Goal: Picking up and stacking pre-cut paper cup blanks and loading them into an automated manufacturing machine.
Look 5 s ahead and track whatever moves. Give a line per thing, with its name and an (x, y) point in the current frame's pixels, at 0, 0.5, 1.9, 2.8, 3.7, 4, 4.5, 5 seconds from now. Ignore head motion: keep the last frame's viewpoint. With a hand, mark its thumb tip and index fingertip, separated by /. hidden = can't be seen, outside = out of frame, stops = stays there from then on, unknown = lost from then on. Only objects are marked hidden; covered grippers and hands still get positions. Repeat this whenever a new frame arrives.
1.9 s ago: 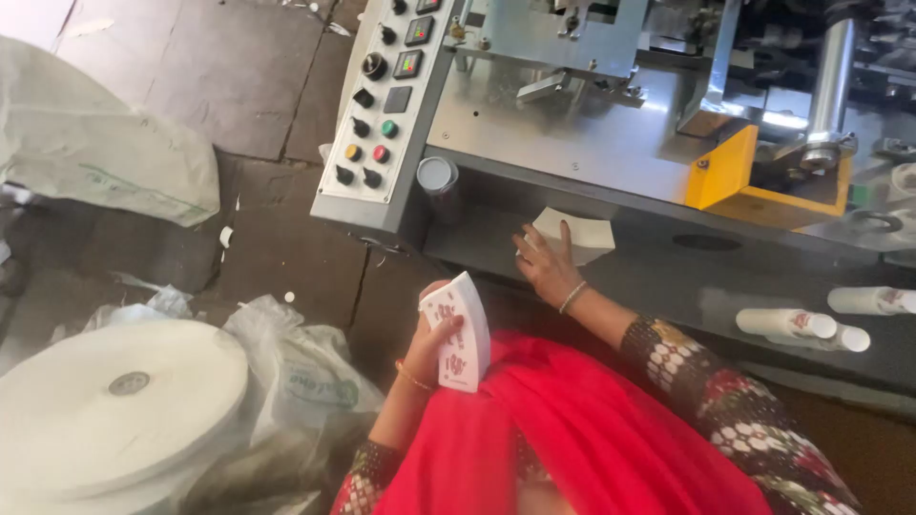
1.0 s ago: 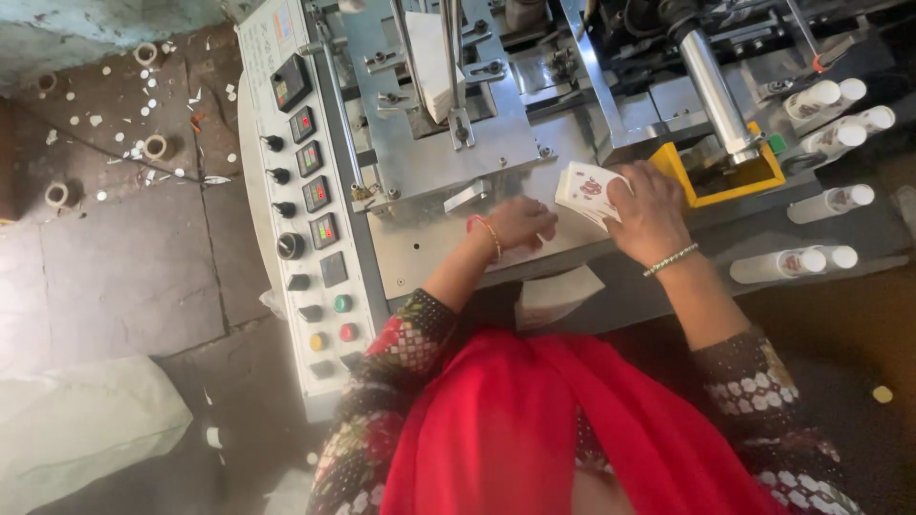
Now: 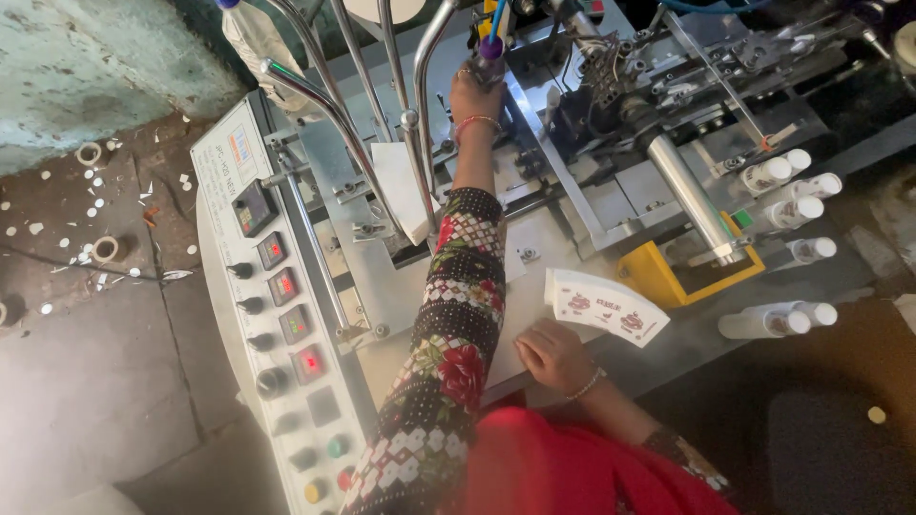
clear plastic bottle with purple cap: (487, 72) (591, 142) (543, 67) hidden hidden hidden hidden hidden
stack of printed cup blanks: hidden hidden hidden hidden hidden (613, 326) (547, 476) (519, 461)
left hand: (502, 79)/(476, 59) (571, 128)/(572, 127) (560, 65)/(517, 52) (518, 200)/(508, 189) outside (604, 429)/(601, 438) (546, 472)/(548, 459) (532, 460)/(517, 415)
right hand: (518, 344)/(524, 343) (517, 338)/(521, 339) (519, 337)/(521, 336) (544, 358)/(544, 351) (586, 293)/(594, 277) (619, 336)/(630, 316) (571, 453)/(563, 439) (521, 465)/(527, 432)

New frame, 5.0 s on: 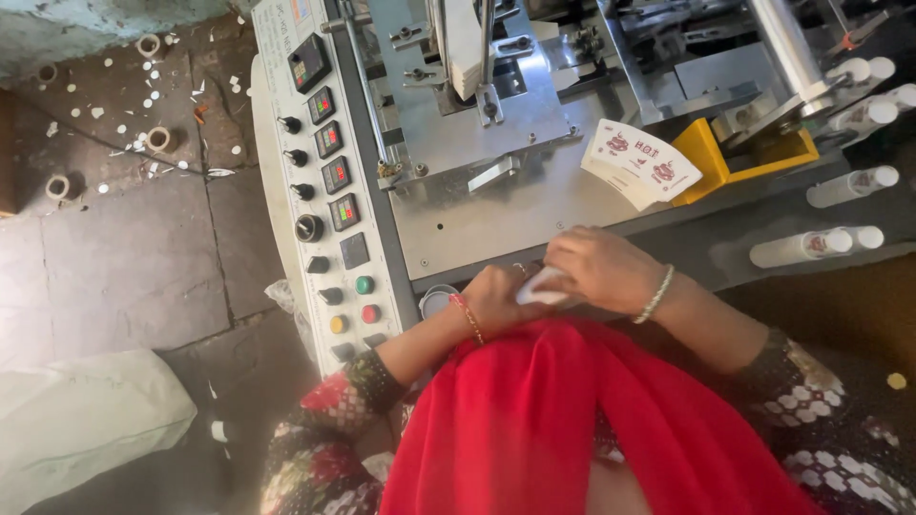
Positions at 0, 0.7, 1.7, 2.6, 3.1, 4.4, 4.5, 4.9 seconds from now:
stack of printed cup blanks: (541, 286) (539, 242) (500, 222) stops
thin bunch of printed cup blanks: hidden hidden (553, 283) (521, 277) (513, 226) (496, 223) stops
thin bunch of printed cup blanks: hidden hidden hidden hidden hidden (548, 290) (538, 291) (527, 279)
left hand: (549, 310)/(540, 274) (528, 250)/(521, 236) (548, 301)/(546, 288) (527, 290)/(523, 272) (507, 250)/(491, 214) (552, 330)/(552, 297) (547, 316)/(540, 284) (523, 295)/(518, 284)
right hand: (542, 297)/(552, 271) (561, 231)/(561, 217) (568, 291)/(561, 270) (512, 259)/(540, 261) (530, 215)/(534, 200) (557, 306)/(548, 292) (556, 300)/(540, 280) (549, 279)/(544, 273)

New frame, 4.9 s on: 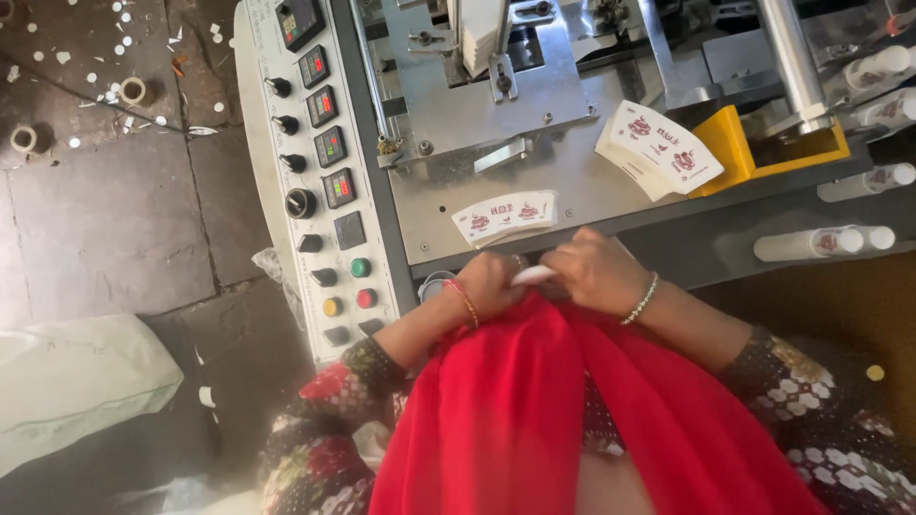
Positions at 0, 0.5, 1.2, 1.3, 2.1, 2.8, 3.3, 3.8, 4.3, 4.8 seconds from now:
thin bunch of printed cup blanks: (534, 275) (513, 208) (504, 206) (504, 206) (504, 206) (504, 206) hidden hidden hidden hidden
thin bunch of printed cup blanks: hidden hidden (650, 144) (592, 213) (545, 292) (509, 229) (517, 198) stops
thin bunch of printed cup blanks: hidden hidden hidden hidden hidden hidden hidden (660, 121) (677, 126) (574, 278)
left hand: (526, 288)/(521, 275) (515, 235)/(494, 204) (541, 230)/(547, 221) (554, 249)/(564, 248) (551, 309)/(538, 278) (527, 254)/(515, 229) (513, 231)/(490, 191) (506, 204)/(496, 180) (540, 228)/(543, 218) (558, 297)/(563, 279)
right hand: (555, 275)/(549, 267) (530, 209)/(531, 189) (646, 186)/(669, 168) (594, 233)/(617, 230) (565, 296)/(546, 278) (507, 229)/(536, 220) (565, 175)/(574, 167) (654, 148)/(677, 123) (673, 154)/(694, 132) (585, 288)/(576, 257)

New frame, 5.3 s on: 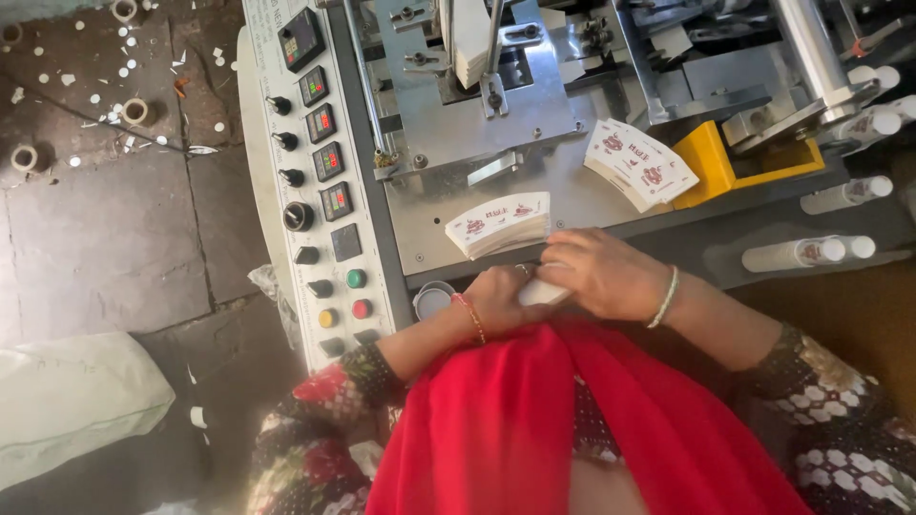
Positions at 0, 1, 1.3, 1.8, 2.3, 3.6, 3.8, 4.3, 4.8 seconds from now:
stack of printed cup blanks: (499, 225) (509, 236) (507, 246) (520, 205) (495, 213) (470, 168) (474, 169) (472, 123) (471, 70)
thin bunch of printed cup blanks: (542, 292) (507, 219) hidden hidden hidden hidden hidden hidden hidden
left hand: (549, 310)/(536, 281) (499, 239)/(480, 205) (501, 264)/(497, 213) (493, 236)/(491, 194) (501, 242)/(500, 204) (493, 134)/(450, 73) (491, 129)/(448, 73) (392, 102)/(371, 65) (423, 145)/(426, 147)
right hand: (562, 298)/(548, 272) (518, 242)/(514, 200) (513, 260)/(517, 216) (546, 216)/(542, 160) (490, 240)/(498, 145) (481, 191)/(468, 179) (490, 178)/(472, 172) unknown

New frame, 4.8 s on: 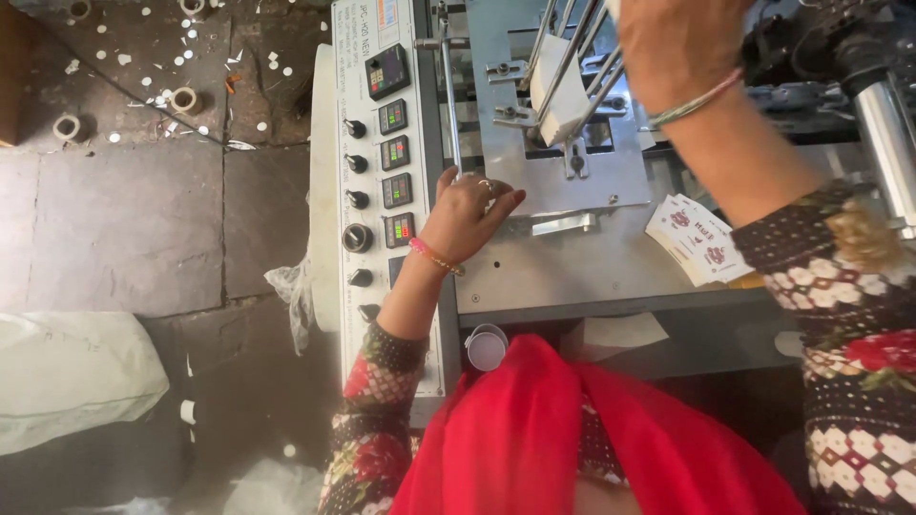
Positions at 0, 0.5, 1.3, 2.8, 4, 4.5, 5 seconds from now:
stack of printed cup blanks: (585, 144) (606, 92) stops
thin bunch of printed cup blanks: hidden hidden (690, 227) (584, 288) (589, 285) (571, 301) (592, 335)
left hand: (513, 199)/(511, 199) (535, 135)/(525, 143) (567, 262)/(556, 261) (558, 298)/(557, 279) (555, 288)/(558, 276) (554, 307)/(561, 298) (602, 356)/(583, 325)

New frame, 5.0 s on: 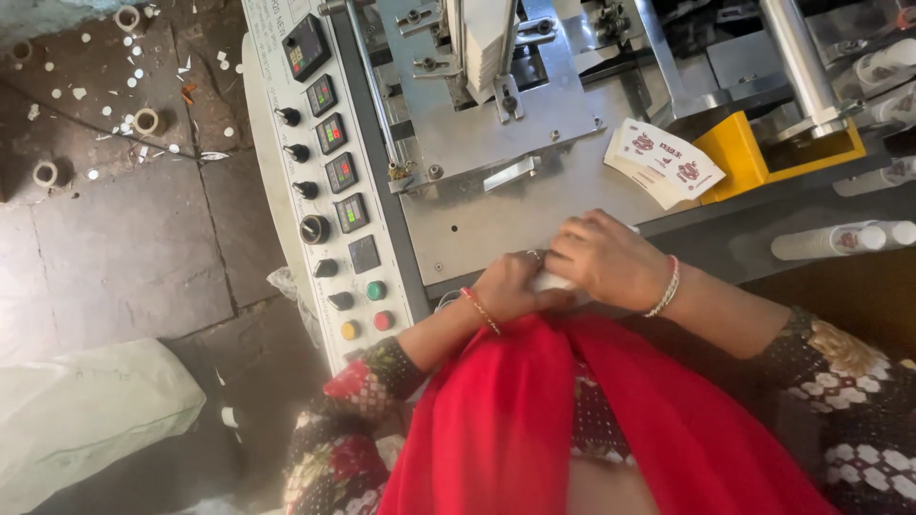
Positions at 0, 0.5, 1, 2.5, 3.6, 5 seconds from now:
thin bunch of printed cup blanks: (552, 280) (531, 282) (526, 244) (516, 240) stops
thin bunch of printed cup blanks: hidden hidden hidden (565, 294) (526, 226) (526, 226)
thin bunch of printed cup blanks: hidden hidden hidden hidden (649, 147) (563, 289)
left hand: (567, 299)/(548, 272) (536, 290)/(529, 275) (508, 241)/(501, 224) (557, 317)/(556, 280) (513, 258)/(499, 218) (550, 311)/(541, 277)
right hand: (568, 282)/(565, 266) (523, 257)/(546, 263) (543, 226)/(547, 215) (583, 304)/(566, 286) (641, 178)/(651, 154) (589, 300)/(563, 276)

